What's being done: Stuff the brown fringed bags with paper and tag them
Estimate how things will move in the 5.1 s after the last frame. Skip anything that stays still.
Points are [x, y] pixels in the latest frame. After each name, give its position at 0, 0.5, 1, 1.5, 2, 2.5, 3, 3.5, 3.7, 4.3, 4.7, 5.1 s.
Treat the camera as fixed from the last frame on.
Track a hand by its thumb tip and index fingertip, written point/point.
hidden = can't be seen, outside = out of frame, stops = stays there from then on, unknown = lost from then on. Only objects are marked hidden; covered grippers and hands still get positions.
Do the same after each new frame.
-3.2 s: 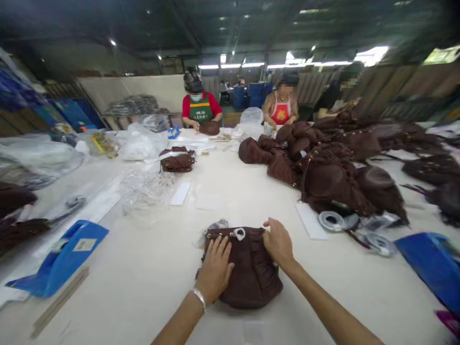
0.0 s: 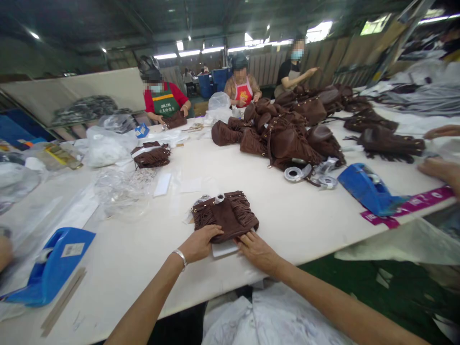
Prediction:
white rectangular paper pad: [226, 248] [235, 244] stops
left hand: [208, 243]/[225, 234] [228, 252]/[229, 237] [223, 252]/[231, 239] [245, 239]/[244, 218] [246, 237]/[250, 219] [256, 236]/[254, 232] [257, 232]/[261, 219] [256, 234]/[266, 225] [259, 235]/[268, 221] [255, 228]/[256, 216] [256, 232]/[256, 224] [234, 230]/[233, 217]
right hand: [240, 250]/[232, 240] [250, 243]/[246, 229] [250, 243]/[245, 232] [269, 224]/[263, 215] [261, 227]/[260, 231] [241, 187]/[243, 186] [231, 189]/[236, 194] [231, 188]/[235, 193] [236, 186]/[240, 189] [258, 220]/[261, 225] [246, 214]/[244, 214] [250, 218]/[249, 217]

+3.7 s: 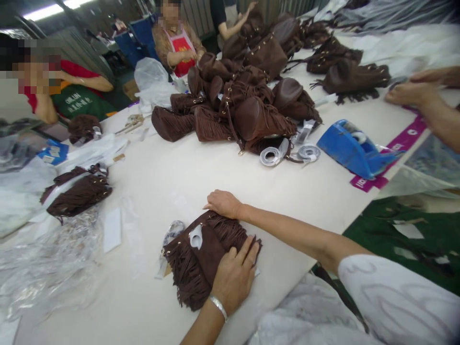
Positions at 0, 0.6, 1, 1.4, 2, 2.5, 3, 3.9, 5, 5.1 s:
brown fringed bag: [209, 257] [207, 255] [201, 257] [207, 263] [199, 270] [203, 265] [204, 261] [207, 268] [208, 259] [210, 260]
left hand: [253, 267]/[258, 244] [245, 261]/[242, 243] [248, 265]/[245, 250] [220, 284]/[212, 263] [203, 314]/[191, 293] [208, 317]/[205, 313] [205, 306]/[209, 312] [208, 265]/[203, 249] stops
right hand: [205, 208]/[212, 204] [246, 240]/[252, 245] [228, 256]/[226, 254] [235, 246]/[234, 242] [226, 278]/[213, 273] [238, 275]/[214, 276] [239, 276]/[215, 280] [228, 263]/[210, 251] [260, 323]/[263, 312] [273, 327]/[264, 324]

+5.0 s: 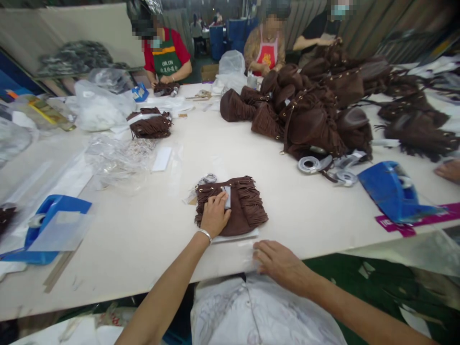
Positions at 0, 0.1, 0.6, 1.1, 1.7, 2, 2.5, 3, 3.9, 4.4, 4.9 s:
translucent wrapping strip: [249, 257] [247, 258] [247, 265] [251, 261] [256, 268] [254, 259] [250, 272] [248, 262] [243, 260] [224, 243] [236, 219]
left hand: [229, 211]/[229, 196] [229, 212]/[229, 197] [229, 212]/[229, 198] [231, 213]/[230, 197] [231, 213]/[230, 197] [231, 213]/[229, 197] [231, 247]/[231, 203] [233, 243]/[235, 206] [236, 241]/[235, 205] [236, 237]/[234, 205] [232, 239]/[229, 199]
right hand: [257, 259]/[260, 256] [262, 272]/[255, 267] [254, 276]/[250, 272] [261, 263]/[259, 259] [262, 272]/[267, 282] [263, 263]/[265, 275] [269, 295]/[250, 287] [259, 284]/[255, 286] [247, 286]/[252, 290] [229, 248]/[227, 254] [230, 202]/[232, 202]

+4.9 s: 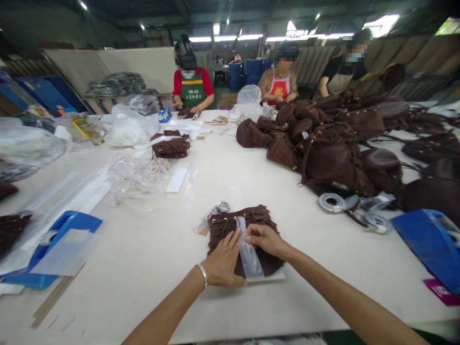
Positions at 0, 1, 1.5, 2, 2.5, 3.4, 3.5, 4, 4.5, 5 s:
left hand: [247, 289]/[245, 236] [248, 258]/[244, 234] [246, 256]/[243, 233] [246, 258]/[244, 234] [248, 260]/[245, 236] [249, 258]/[246, 234] [247, 258]/[246, 235] [248, 256]/[246, 237] [250, 256]/[245, 235] [249, 251]/[246, 234]
right hand: [246, 240]/[247, 240] [243, 217]/[238, 218] [254, 216]/[253, 217] [246, 222]/[244, 224] [243, 212]/[244, 215] [243, 205]/[245, 208] [250, 201]/[249, 204] [257, 232]/[253, 229] [254, 236]/[254, 237] [250, 229]/[249, 230]

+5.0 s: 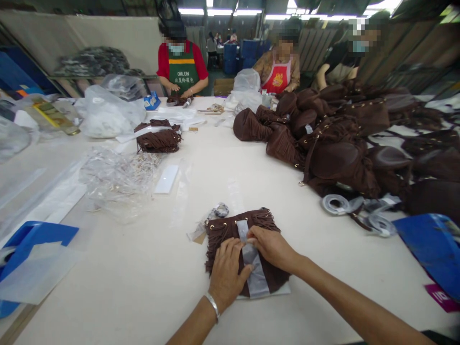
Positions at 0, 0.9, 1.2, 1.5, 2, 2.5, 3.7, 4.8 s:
translucent wrapping strip: [254, 269] [272, 344] [270, 343] [253, 280] [252, 265] [255, 265] [235, 198] [247, 249]
left hand: [251, 266]/[247, 246] [252, 272]/[249, 247] [253, 272]/[248, 247] [247, 269]/[248, 247] [242, 267]/[247, 247] [245, 258]/[245, 241] [252, 255]/[250, 240] [250, 263]/[248, 251]
right hand: [251, 240]/[250, 240] outside outside [254, 264]/[253, 266] [246, 237]/[247, 237] [252, 237]/[247, 235] [231, 185]/[230, 182] [248, 259]/[249, 259]

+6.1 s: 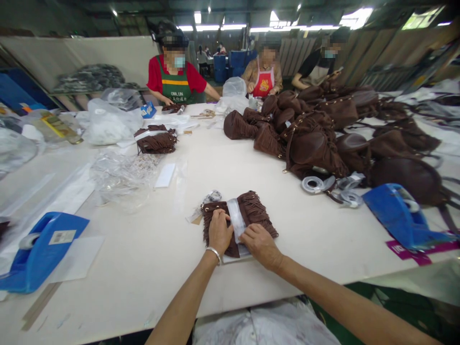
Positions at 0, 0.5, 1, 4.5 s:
left hand: [229, 225]/[230, 220] [226, 218]/[229, 221] [226, 215]/[230, 219] [240, 258]/[248, 249]
right hand: [240, 241]/[244, 243] [241, 243]/[241, 243] [242, 245]/[241, 244] [322, 236]/[321, 237]

